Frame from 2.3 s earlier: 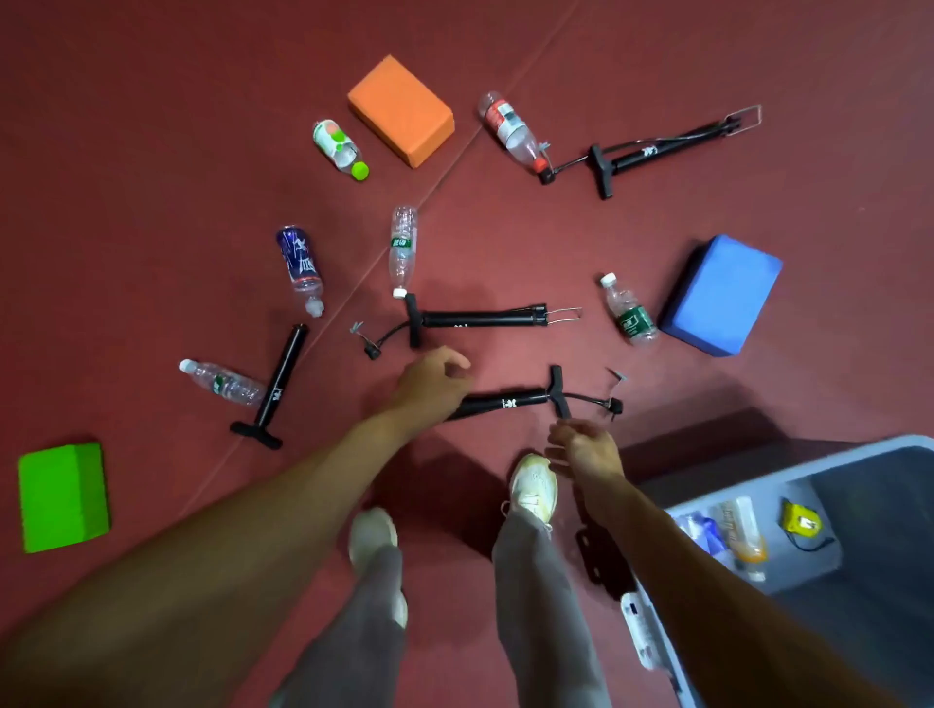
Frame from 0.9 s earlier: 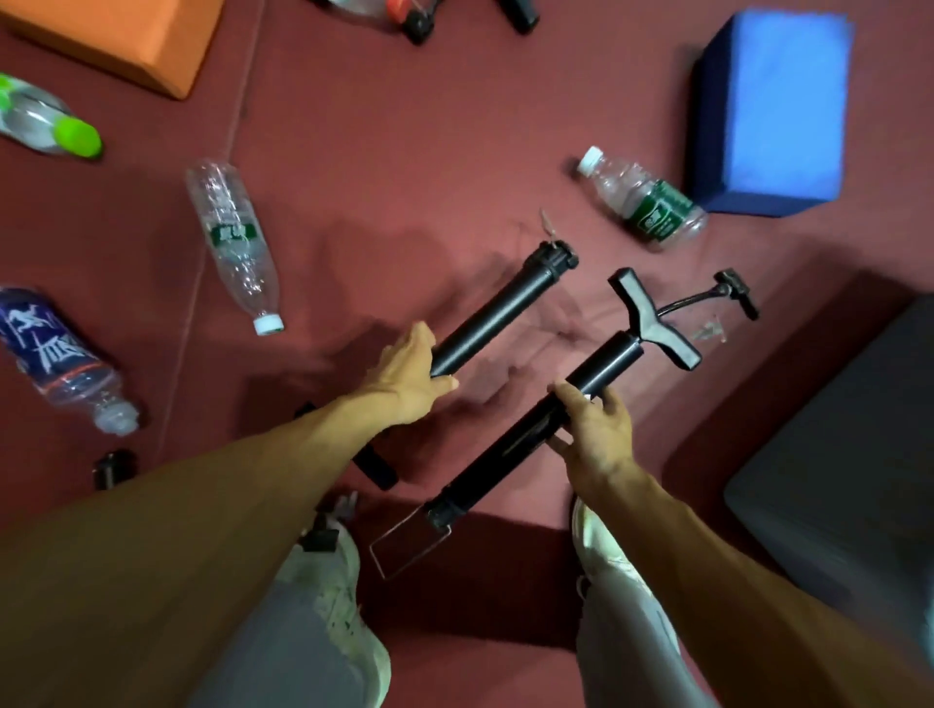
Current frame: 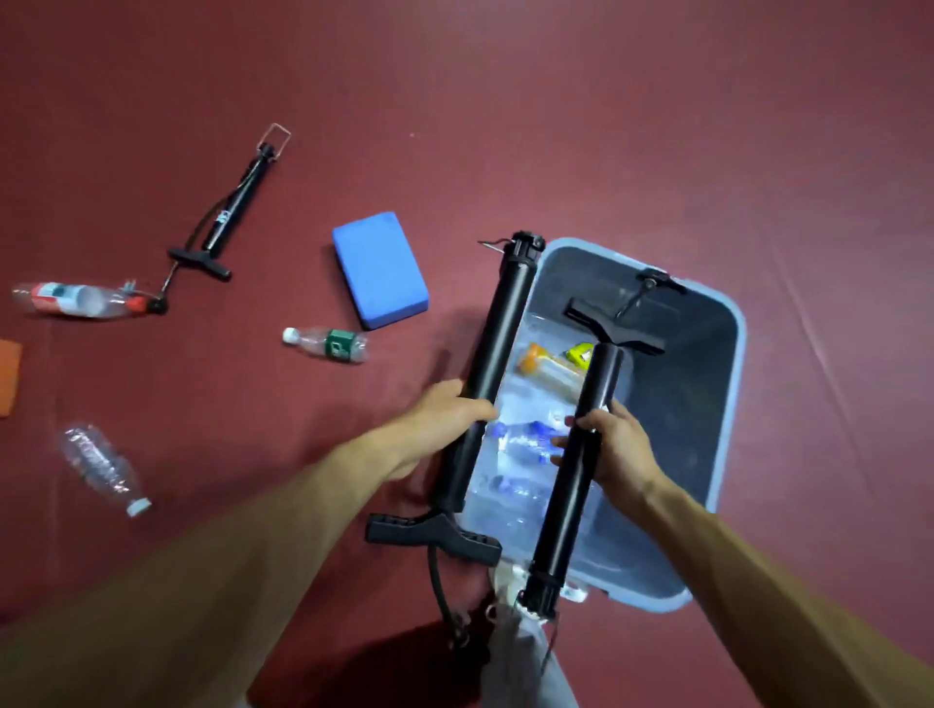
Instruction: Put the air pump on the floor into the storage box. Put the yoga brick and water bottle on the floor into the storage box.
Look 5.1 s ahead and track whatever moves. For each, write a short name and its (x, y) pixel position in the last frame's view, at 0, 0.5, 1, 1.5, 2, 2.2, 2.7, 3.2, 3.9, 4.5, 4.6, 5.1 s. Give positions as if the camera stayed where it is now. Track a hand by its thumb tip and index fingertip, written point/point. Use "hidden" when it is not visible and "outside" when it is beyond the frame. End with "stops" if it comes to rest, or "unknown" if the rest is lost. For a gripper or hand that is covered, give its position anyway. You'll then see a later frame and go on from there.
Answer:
black air pump with hose: (485, 382) (570, 377) (553, 374) (552, 350) stops
black air pump with hose: (578, 460) (655, 436) (616, 435) stops
blue yoga brick: (379, 269) (379, 269) (379, 269) (379, 269) (379, 269) (379, 269) (379, 269) (385, 270) (458, 209) (638, 393) (631, 400) (603, 384)
small bottle with wide dark green label: (328, 345) (328, 345) (328, 345) (328, 345) (328, 345) (328, 345) (328, 345) (336, 359) (349, 266) (527, 331) (530, 345) (530, 379)
left hand: (497, 412)/(492, 410) (580, 393)/(568, 392) (543, 385)/(539, 372) (456, 371)/(457, 355) (56, 353)/(67, 331) (134, 318)/(142, 301) (316, 306)/(315, 283) (329, 354)/(326, 333) (350, 230)/(321, 221) (581, 290)/(542, 284) (590, 304)/(550, 296) (592, 351)/(557, 323)
right hand: (578, 427)/(578, 412) (633, 420)/(635, 408) (622, 416)/(631, 408) (557, 368)/(557, 353) (301, 337)/(323, 322) (331, 292)/(356, 286) (392, 251)/(420, 258) (386, 284)/(416, 289) (469, 206)/(476, 232) (646, 396)/(638, 419) (653, 406)/(648, 418) (634, 345)/(617, 353)

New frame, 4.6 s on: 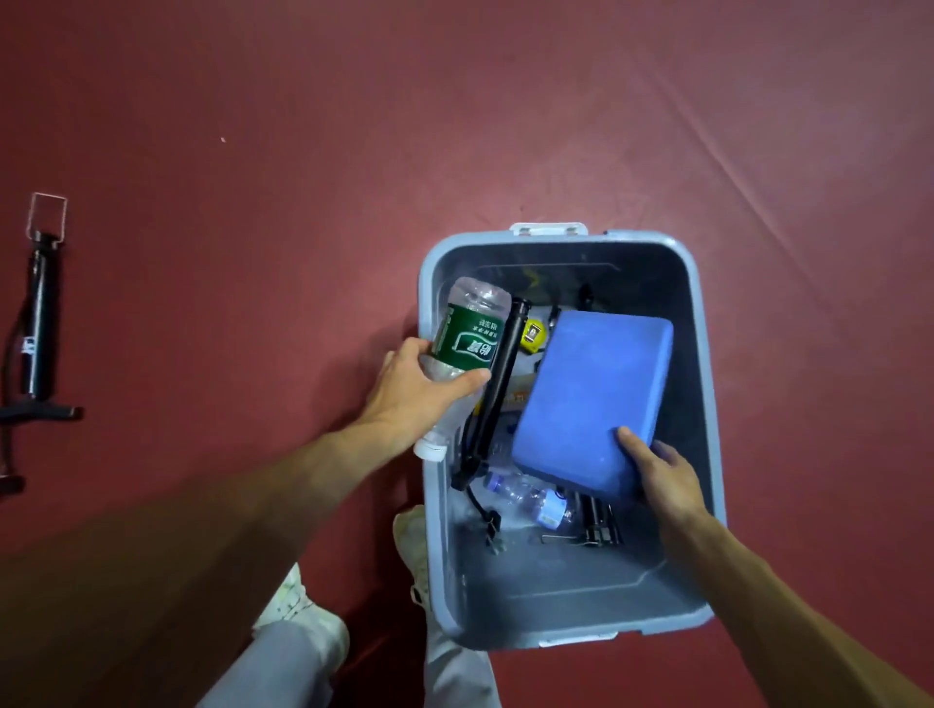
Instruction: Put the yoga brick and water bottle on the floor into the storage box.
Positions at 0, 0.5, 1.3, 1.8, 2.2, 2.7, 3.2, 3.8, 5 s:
blue yoga brick: (593, 401) (556, 391) (542, 377) stops
small bottle with wide dark green label: (461, 362) (480, 382) (536, 498) stops
bottle with dark blue label: hidden hidden hidden outside outside outside outside outside (493, 501)
clear bottle with narrow green label: (35, 675) (35, 675) (35, 675) (35, 675) (35, 675) (35, 675) (35, 684) outside (621, 496)
left hand: (497, 369)/(448, 351) (525, 401)/(474, 365) (502, 470)/(490, 427) (34, 661)/(44, 626) outside outside outside outside (508, 514)/(449, 498)
right hand: (619, 429)/(618, 437) (574, 368)/(557, 377) (613, 511)/(615, 502) (199, 528)/(205, 513) outside outside outside/(44, 663) outside (619, 526)/(640, 492)

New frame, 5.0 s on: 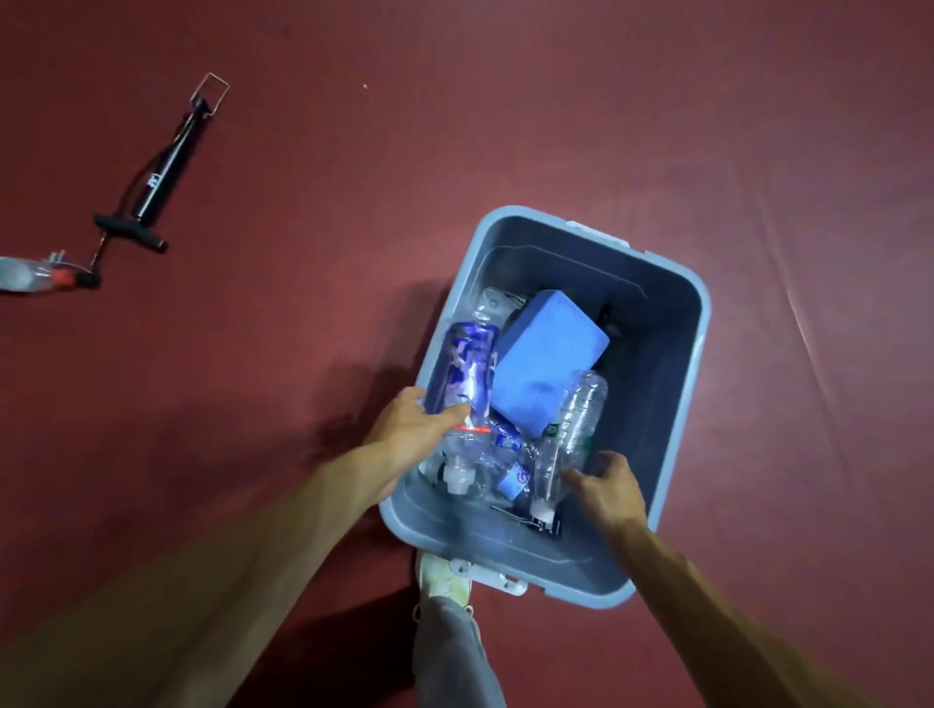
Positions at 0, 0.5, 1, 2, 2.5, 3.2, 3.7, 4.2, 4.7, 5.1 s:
clear bottle with narrow green label: (569, 442) (544, 446) stops
left hand: (474, 401)/(431, 389) (150, 504)/(144, 482) outside outside outside outside outside outside outside unknown
right hand: (559, 470)/(588, 459) (277, 478)/(306, 443) outside outside outside outside outside outside outside unknown

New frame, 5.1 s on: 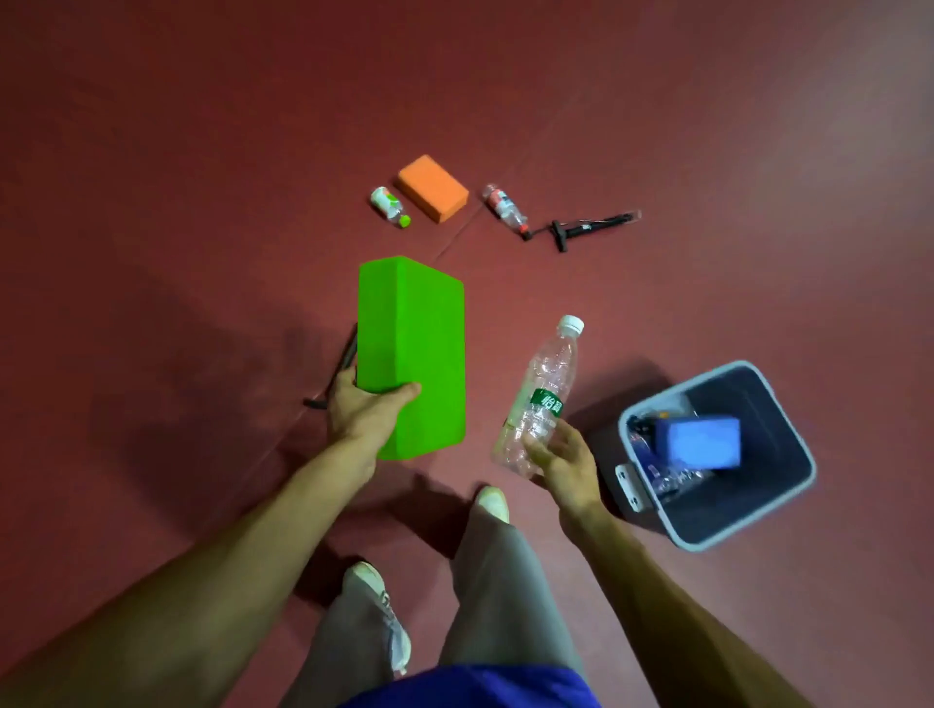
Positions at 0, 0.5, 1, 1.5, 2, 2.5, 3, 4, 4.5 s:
green yoga brick: (412, 356) (710, 397) (695, 428) (690, 465) (725, 457) stops
clear bottle with narrow green label: (541, 397) (783, 511) (705, 511) (689, 509) (675, 508) stops
black air pump without hose: (344, 362) (344, 362) (344, 362) (344, 362) (344, 362) (344, 362) (344, 362) (349, 360) (343, 260)
left hand: (419, 389)/(386, 373) (760, 422)/(715, 389) (745, 436)/(708, 417) (720, 445)/(713, 428) (731, 421)/(724, 411) (654, 375)/(663, 371) (413, 357)/(405, 354) (353, 364)/(340, 363) (356, 260)/(347, 263)
right hand: (524, 445)/(540, 423) (825, 525)/(825, 526) (745, 506)/(748, 518) (708, 477)/(708, 478) (741, 476)/(738, 474) (694, 396)/(697, 394) (480, 344)/(474, 341) (397, 337)/(395, 335) (408, 257)/(409, 258)

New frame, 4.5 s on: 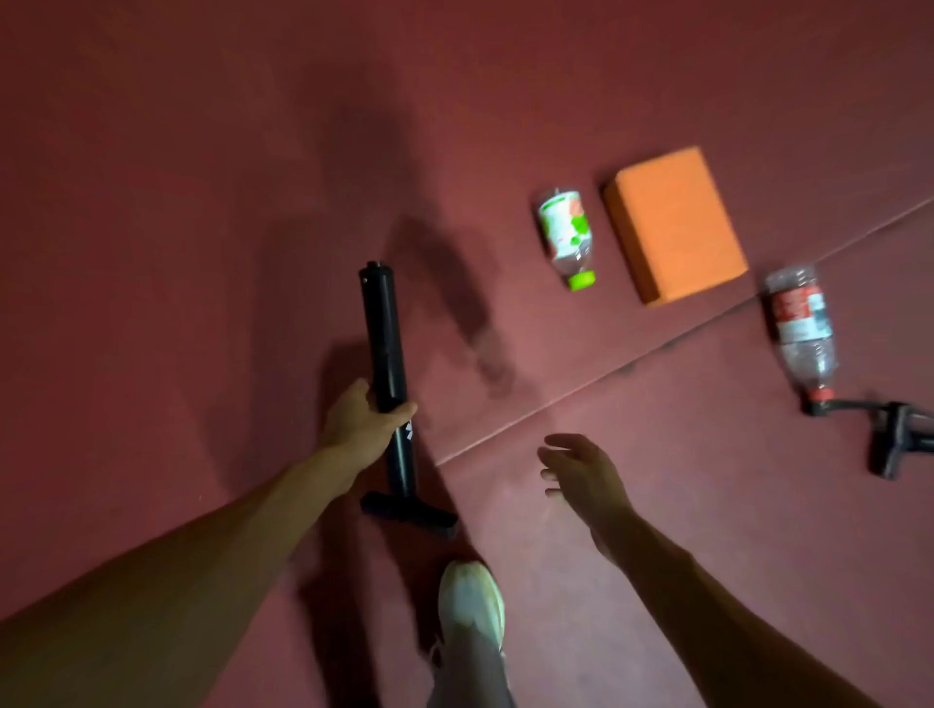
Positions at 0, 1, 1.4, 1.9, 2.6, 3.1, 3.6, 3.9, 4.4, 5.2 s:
black air pump without hose: (390, 387) (466, 192) (515, 159) hidden hidden hidden outside outside outside hidden
bottle with lime green cap: (566, 236) (560, 243) (615, 265) outside hidden hidden outside outside outside outside
left hand: (415, 404)/(395, 400) (468, 210)/(460, 192) (503, 187)/(496, 170) unknown
right hand: (538, 452)/(540, 439) (546, 235)/(579, 241) (604, 239)/(632, 251) unknown

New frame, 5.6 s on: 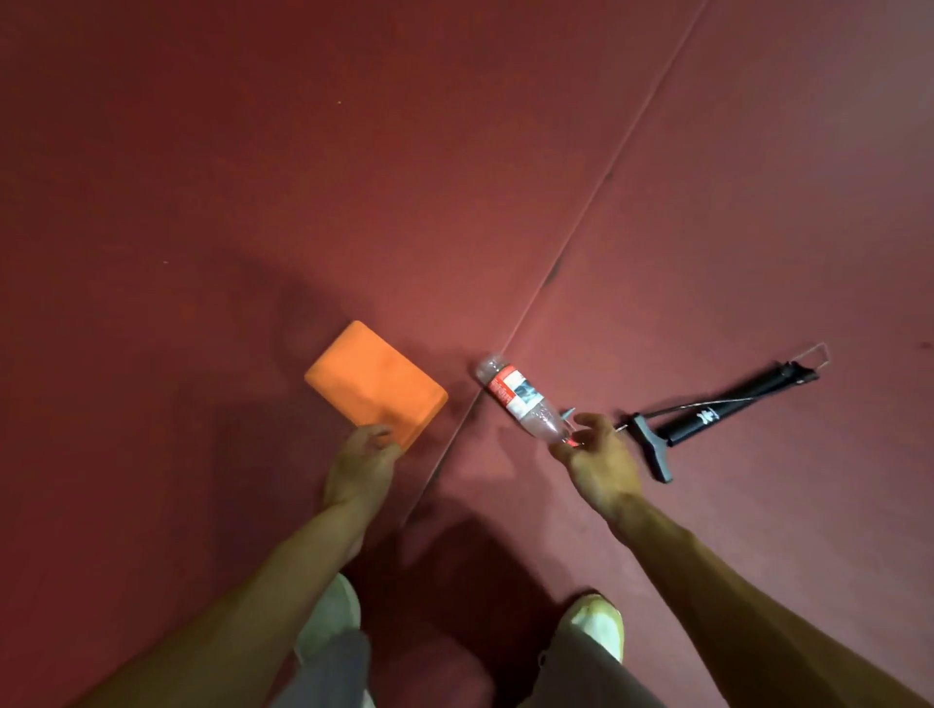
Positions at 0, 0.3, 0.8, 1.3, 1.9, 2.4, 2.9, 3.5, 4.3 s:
orange yoga brick: (375, 384) (377, 385) (442, 336) (458, 390) (727, 642) hidden hidden outside outside
bottle with red label and cap: (524, 401) (521, 394) (500, 361) (542, 405) outside hidden hidden outside hidden
left hand: (404, 444)/(401, 427) (383, 389)/(347, 406) (428, 349)/(399, 322) (459, 422)/(423, 396) unknown
right hand: (549, 443)/(569, 419) (503, 407)/(546, 384) (479, 359)/(501, 357) (524, 412)/(547, 405) unknown

